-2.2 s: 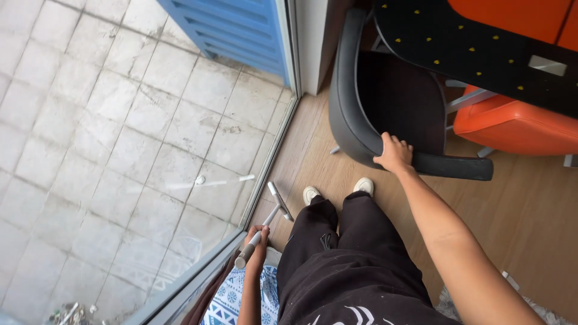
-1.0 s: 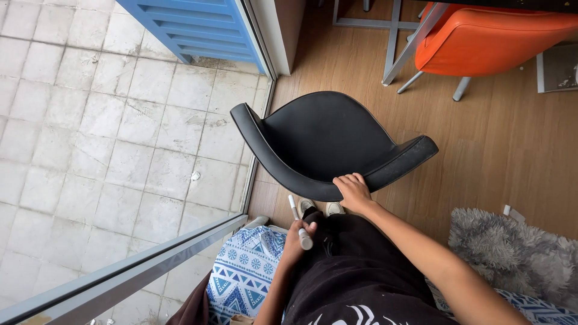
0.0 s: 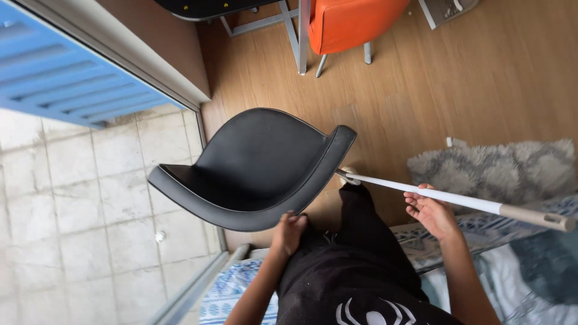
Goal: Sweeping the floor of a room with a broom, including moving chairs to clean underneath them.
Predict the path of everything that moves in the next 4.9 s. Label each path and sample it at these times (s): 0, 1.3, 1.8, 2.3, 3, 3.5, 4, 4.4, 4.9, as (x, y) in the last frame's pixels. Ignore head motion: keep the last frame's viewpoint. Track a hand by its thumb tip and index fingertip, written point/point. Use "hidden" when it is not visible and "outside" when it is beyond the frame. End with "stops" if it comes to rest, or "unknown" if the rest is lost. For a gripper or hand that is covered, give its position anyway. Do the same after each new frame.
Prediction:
black leather chair: (253, 172) (275, 172) (276, 221) (264, 215) (230, 210) (228, 202) (229, 204) (226, 208) (224, 207)
white broom: (424, 191) (442, 145) (378, 116) (338, 102) (221, 105) (259, 86) (245, 72) (241, 62) (298, 93)
left hand: (292, 210)/(297, 216) (295, 202)/(284, 241) (303, 253)/(297, 295) (295, 250)/(295, 290) (284, 255)/(284, 286) (285, 253)/(284, 281) (289, 256)/(284, 282) (285, 256)/(282, 285) (285, 255)/(282, 283)
right hand: (419, 195)/(419, 185) (460, 155)/(455, 154) (400, 129)/(389, 119) (371, 117)/(362, 118) (251, 102)/(251, 103) (299, 75)/(303, 76) (275, 60)/(283, 60) (267, 49)/(261, 63) (336, 92)/(335, 92)

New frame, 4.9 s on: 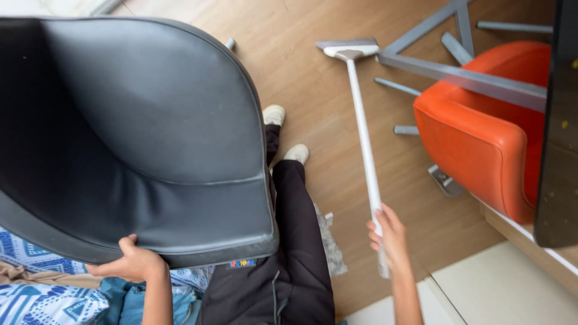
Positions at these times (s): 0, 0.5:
white broom: (365, 144) outside
right hand: (376, 214)/(375, 205) (462, 41)/(467, 24)

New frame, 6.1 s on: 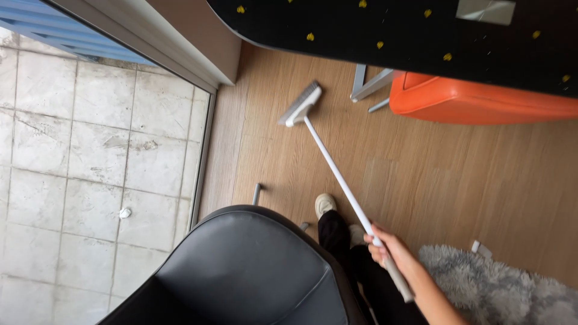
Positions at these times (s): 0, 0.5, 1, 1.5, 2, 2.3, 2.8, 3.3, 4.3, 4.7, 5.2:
black leather chair: hidden hidden outside outside outside outside (215, 320) outside (233, 321) (251, 318) (272, 315)
white broom: (345, 188) (300, 116) (345, 149) (385, 245) (275, 182) (312, 184) (428, 261) (341, 178) (367, 237) (384, 233) outside
right hand: (370, 226)/(363, 223) (320, 153)/(321, 141) (378, 190)/(370, 175) (441, 318)/(437, 290) (315, 210)/(308, 194) (366, 219)/(357, 203) outside (386, 218)/(376, 202) (450, 309)/(434, 283) (448, 260)/(430, 246) outside

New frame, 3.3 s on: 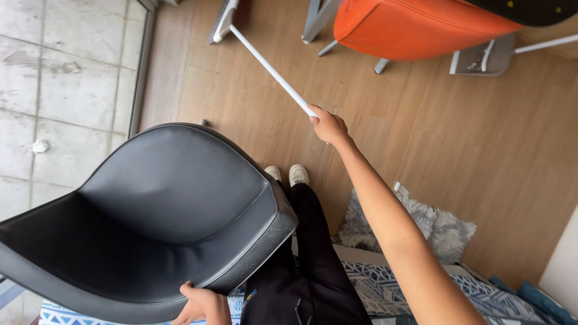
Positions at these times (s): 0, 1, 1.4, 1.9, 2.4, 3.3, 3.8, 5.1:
black leather chair: (149, 226) (167, 224) (186, 223) (209, 219) (230, 216) (215, 221) (206, 225) hidden
white broom: (278, 78) (300, 140) (316, 139) (498, 203) (418, 164) (519, 193) (471, 193) outside
left hand: (185, 286)/(174, 319) (186, 288)/(173, 322) (185, 287)/(180, 308) unknown
right hand: (317, 117)/(309, 106) (363, 195)/(353, 179) (366, 161)/(354, 152) (566, 243)/(555, 234) (496, 194)/(483, 185) (565, 233)/(556, 220) (529, 261)/(525, 244) outside

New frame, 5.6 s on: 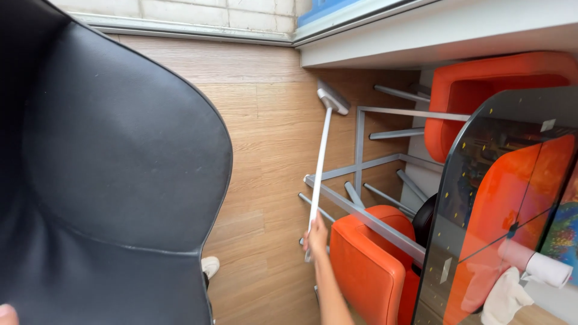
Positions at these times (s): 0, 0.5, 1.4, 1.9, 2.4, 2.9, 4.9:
black leather chair: hidden (88, 192) (69, 220) (67, 227) (65, 220) (72, 215) (102, 197)
white broom: (320, 170) (343, 211) (280, 241) (289, 178) (260, 146) (312, 195) (299, 234)
right hand: (314, 220)/(315, 211) (356, 284)/(351, 272) (277, 303)/(278, 289) (330, 269)/(331, 241) (292, 185)/(288, 170) (330, 236)/(330, 224) (300, 255)/(295, 257)

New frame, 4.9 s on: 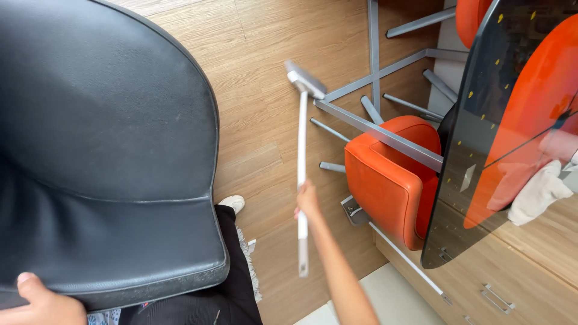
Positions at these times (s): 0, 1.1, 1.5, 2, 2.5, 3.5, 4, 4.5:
black leather chair: (86, 167) (79, 175) (73, 176) (61, 180) (116, 191) (262, 322) outside outside
white broom: (302, 167) (351, 106) (289, 188) (300, 217) (295, 120) (316, 313) (310, 323) outside
left hand: (23, 277)/(11, 310) (27, 283)/outside (21, 275)/outside (18, 272)/outside (18, 279)/outside outside/(91, 306) (152, 316)/(128, 301) (245, 320)/(236, 304)
right hand: (305, 187)/(300, 189) (355, 139)/(354, 129) (290, 234)/(291, 220) (310, 274)/(312, 252) (309, 163)/(304, 145) outside outside outside

